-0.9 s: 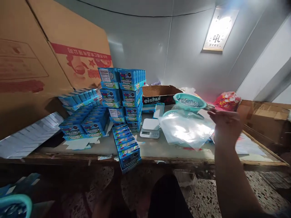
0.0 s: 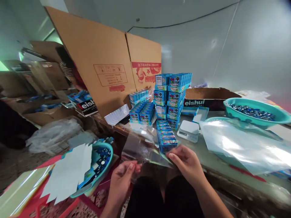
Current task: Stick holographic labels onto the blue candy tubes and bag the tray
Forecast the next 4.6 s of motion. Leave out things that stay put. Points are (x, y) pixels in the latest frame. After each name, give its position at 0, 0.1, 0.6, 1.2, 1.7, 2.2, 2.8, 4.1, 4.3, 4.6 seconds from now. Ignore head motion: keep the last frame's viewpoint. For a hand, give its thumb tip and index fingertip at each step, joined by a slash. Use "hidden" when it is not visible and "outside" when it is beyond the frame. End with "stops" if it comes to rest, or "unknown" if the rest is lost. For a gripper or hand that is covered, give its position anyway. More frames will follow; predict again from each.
clear plastic bag: (145, 151) (150, 156) (152, 177) (144, 186) (135, 203) (143, 193) (135, 176) (141, 163) (138, 165) (138, 163)
left hand: (134, 164)/(135, 164) (137, 165)/(137, 166) (136, 187)/(142, 185) (139, 187)/(143, 189) (143, 193)/(141, 189) (129, 174)/(127, 178) (147, 181)/(146, 177) (144, 183)/(148, 179) (144, 184)/(148, 179) (138, 177)/(142, 177)
right hand: (170, 153)/(173, 155) (173, 152)/(173, 146) (156, 176)/(149, 164) (146, 183)/(138, 175) (152, 187)/(146, 185) (153, 171)/(159, 186) (143, 171)/(146, 185) (147, 173)/(145, 168) (146, 175)/(143, 164) (147, 165)/(137, 163)

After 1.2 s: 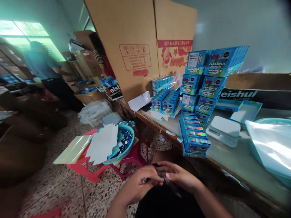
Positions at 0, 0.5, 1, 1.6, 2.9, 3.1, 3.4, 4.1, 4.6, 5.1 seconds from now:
clear plastic bag: (165, 180) (155, 193) (162, 184) (155, 165) (161, 154) (158, 155) (159, 154) (149, 161) (159, 156) (166, 164)
left hand: (160, 180)/(164, 183) (165, 189)/(162, 182) (149, 162)/(146, 164) (167, 174)/(166, 169) (164, 176)/(168, 173) (164, 177)/(169, 173) (158, 169)/(162, 169) (161, 170)/(163, 171) (162, 171)/(166, 168) (169, 191)/(175, 189)
right hand: (167, 177)/(158, 165) (173, 184)/(166, 178) (175, 166)/(179, 182) (164, 164)/(165, 177) (169, 167)/(165, 159) (167, 169)/(163, 156) (170, 161)/(157, 153) (167, 167)/(162, 158) (167, 169)/(165, 165) (160, 166)/(155, 160)

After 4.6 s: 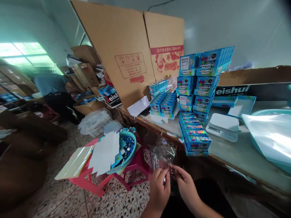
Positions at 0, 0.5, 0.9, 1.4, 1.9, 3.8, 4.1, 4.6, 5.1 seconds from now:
tray of blue candy tubes: (194, 133) (194, 133) (194, 133) (194, 133) (195, 132) (194, 187) (176, 187) (179, 187) (174, 188)
clear plastic bag: (162, 159) (170, 165) (171, 171) (162, 170) (162, 166) (160, 147) (154, 155) (161, 161) (160, 159)
left hand: (167, 173)/(171, 169) (176, 193)/(182, 189) (166, 180)/(174, 172) (150, 172)/(153, 171) (146, 168)/(150, 166) (158, 161)/(163, 156) (153, 160)/(155, 161) (156, 159)/(159, 164) (153, 158)/(154, 162)
right hand: (171, 170)/(169, 167) (164, 168)/(159, 163) (164, 183)/(157, 169) (182, 173)/(174, 170) (206, 145)/(188, 144) (199, 178)/(191, 189) (190, 182)/(186, 193) (190, 185)/(181, 177) (182, 179)/(177, 177)

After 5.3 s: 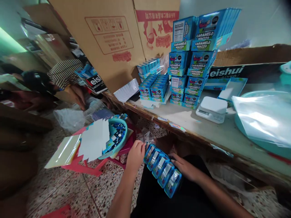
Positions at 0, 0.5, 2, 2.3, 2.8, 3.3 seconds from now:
tray of blue candy tubes: (162, 170) (161, 169) (159, 169) (163, 165) (168, 161) (164, 159)
clear plastic bag: (149, 140) (153, 140) (149, 136) (154, 135) stops
left hand: (145, 144)/(145, 146) (147, 140)/(147, 144) (148, 147)/(150, 144) (153, 144)/(153, 143) (151, 146)/(147, 142) (150, 146)/(149, 141)
right hand: (170, 159)/(165, 158) (169, 162)/(166, 160) (162, 156)/(159, 150) (167, 154)/(163, 146) (163, 140)/(159, 138) (164, 140)/(160, 138)

